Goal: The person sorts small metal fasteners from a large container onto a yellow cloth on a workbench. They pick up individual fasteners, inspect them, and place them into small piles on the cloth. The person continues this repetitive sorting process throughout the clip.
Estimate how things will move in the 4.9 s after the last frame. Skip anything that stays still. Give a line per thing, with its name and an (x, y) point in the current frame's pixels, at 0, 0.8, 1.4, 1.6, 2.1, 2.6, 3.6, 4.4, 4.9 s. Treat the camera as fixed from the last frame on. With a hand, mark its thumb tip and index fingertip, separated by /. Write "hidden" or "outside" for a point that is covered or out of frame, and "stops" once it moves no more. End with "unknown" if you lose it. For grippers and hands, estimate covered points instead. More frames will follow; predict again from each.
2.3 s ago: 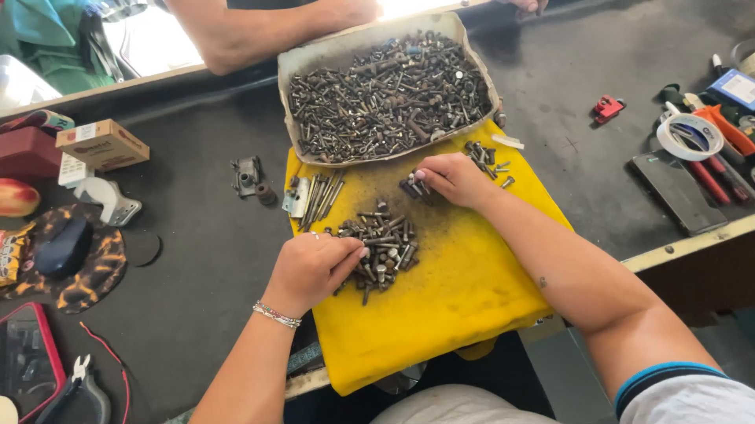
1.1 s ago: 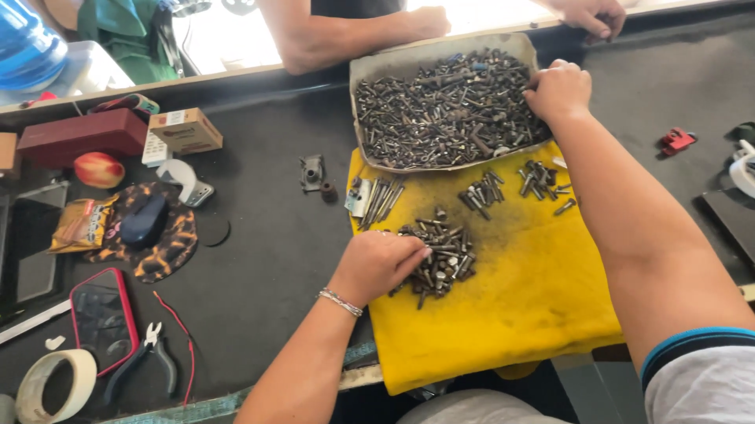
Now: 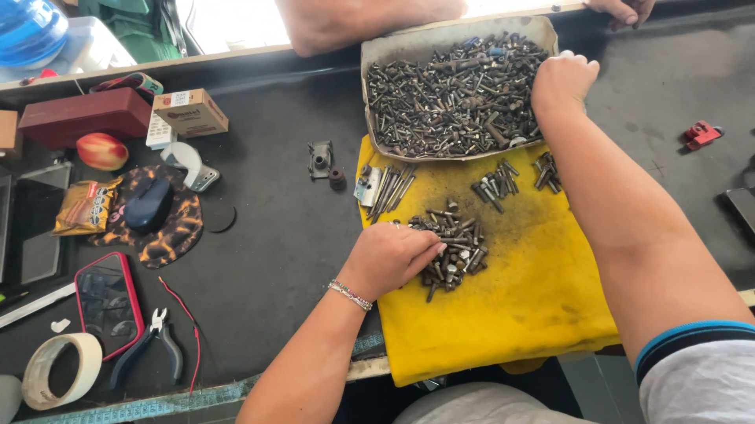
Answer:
left hand: (440, 247)/(431, 251) (430, 233)/(426, 232) (422, 226)/(419, 225) (422, 226)/(419, 225) (420, 224)/(418, 222) (416, 232)/(412, 230) stops
right hand: (549, 84)/(555, 74) (507, 186)/(507, 168) (465, 243)/(457, 219) (472, 246)/(462, 219) (480, 207)/(477, 204) (476, 217)/(476, 198) (618, 111)/(584, 160) (645, 127)/(586, 146) (666, 142)/(598, 143)

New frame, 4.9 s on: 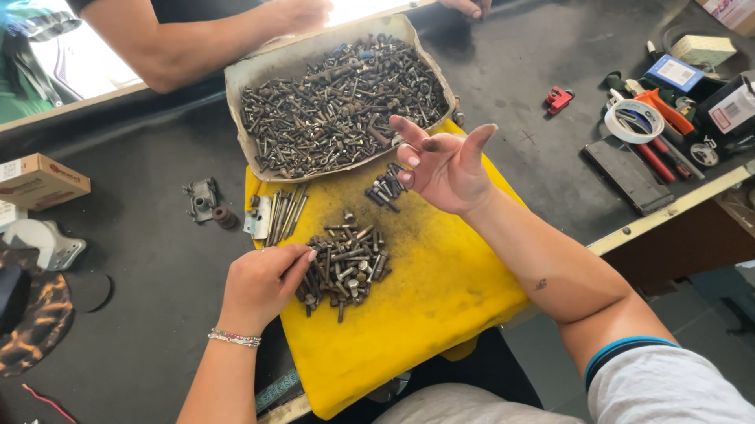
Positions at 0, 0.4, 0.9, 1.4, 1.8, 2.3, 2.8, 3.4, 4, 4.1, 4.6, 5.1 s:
left hand: (308, 259)/(307, 256) (307, 259)/(303, 255) (318, 263)/(316, 259) (318, 263)/(317, 260) (318, 261)/(316, 257) (321, 263)/(319, 264) (322, 268)/(322, 263) (321, 267)/(322, 262) (323, 267)/(323, 262) (323, 267)/(323, 262) (330, 268)/(329, 264) (327, 265)/(330, 249)
right hand: (490, 128)/(428, 142) (435, 241)/(396, 211) (477, 266)/(477, 228) (491, 292)/(488, 253) (507, 295)/(501, 252) (547, 301)/(556, 270) (532, 313)/(539, 285) (532, 315)/(539, 289) (529, 319)/(554, 283) (539, 315)/(567, 278) (472, 353)/(485, 333) (474, 348)/(487, 331)

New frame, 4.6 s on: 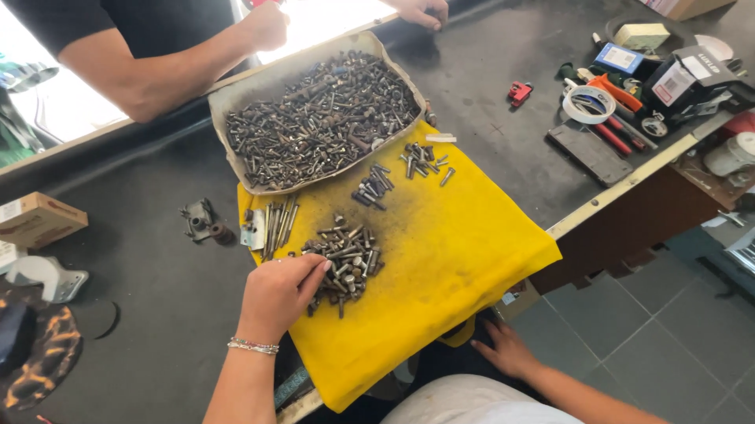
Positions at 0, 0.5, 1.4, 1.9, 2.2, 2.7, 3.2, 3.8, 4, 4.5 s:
left hand: (326, 267)/(325, 264) (323, 264)/(324, 249) (285, 244)/(293, 223) (295, 241)/(301, 227) (297, 242)/(294, 232) (272, 241)/(271, 232) (260, 236)/(257, 228) (264, 237)/(260, 223) stops
right hand: (473, 341)/(483, 321) (473, 335)/(484, 318) (314, 267)/(294, 234) (320, 276)/(299, 230) (321, 278)/(298, 234) (324, 276)/(281, 242) (415, 135)/(329, 146) (414, 141)/(355, 169) (361, 217)/(383, 202) (359, 221)/(356, 236)

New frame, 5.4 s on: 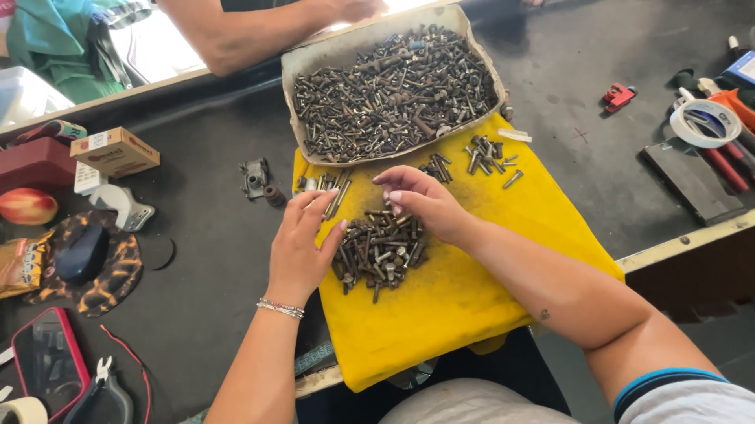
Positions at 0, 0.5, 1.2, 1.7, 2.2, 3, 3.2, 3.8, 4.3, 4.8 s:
left hand: (341, 222)/(334, 191) (348, 232)/(346, 202) (350, 236)/(353, 209) (344, 231)/(344, 204) (351, 228)/(358, 208) (311, 143)/(310, 122) (311, 144)/(311, 121) (311, 146)/(312, 130) (317, 143)/(320, 129) (359, 128)/(356, 108)
right hand: (394, 197)/(379, 179) (378, 211)/(373, 196) (380, 209)/(375, 197) (386, 191)/(383, 185) (394, 181)/(390, 175) (395, 168)/(390, 162) (396, 167)/(391, 161) (394, 168)/(390, 160) (392, 176)/(387, 166) (390, 182)/(386, 176)

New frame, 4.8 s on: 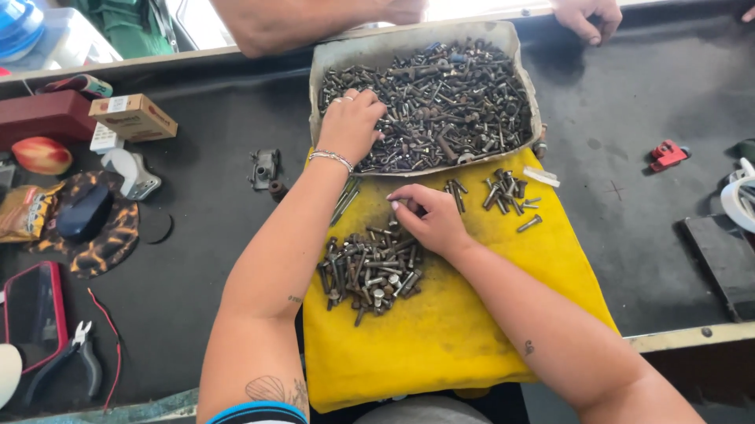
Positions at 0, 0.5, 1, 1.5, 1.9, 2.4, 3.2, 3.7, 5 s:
small metal bolt: hidden hidden hidden hidden hidden (387, 128) (337, 259) (353, 260) hidden
left hand: (378, 136)/(378, 116) (369, 135)/(377, 130) (360, 129)/(368, 130) (376, 129)/(384, 134) (386, 135)/(389, 126) (390, 132)/(383, 130) (360, 267)/(357, 257) (363, 270)/(363, 248) (365, 264)/(358, 258)

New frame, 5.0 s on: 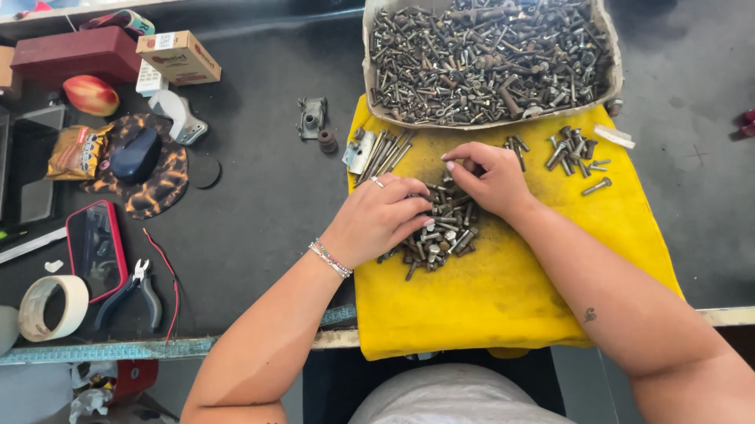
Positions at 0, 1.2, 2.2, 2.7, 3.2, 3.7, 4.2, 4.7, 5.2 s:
left hand: (431, 216)/(423, 209) (430, 212)/(425, 208) (427, 204)/(429, 193) (446, 78)/(444, 72) (451, 70)/(445, 59) (446, 61)/(444, 62) (452, 59)/(457, 59) (456, 14)/(461, 6) (454, 67)/(453, 62)

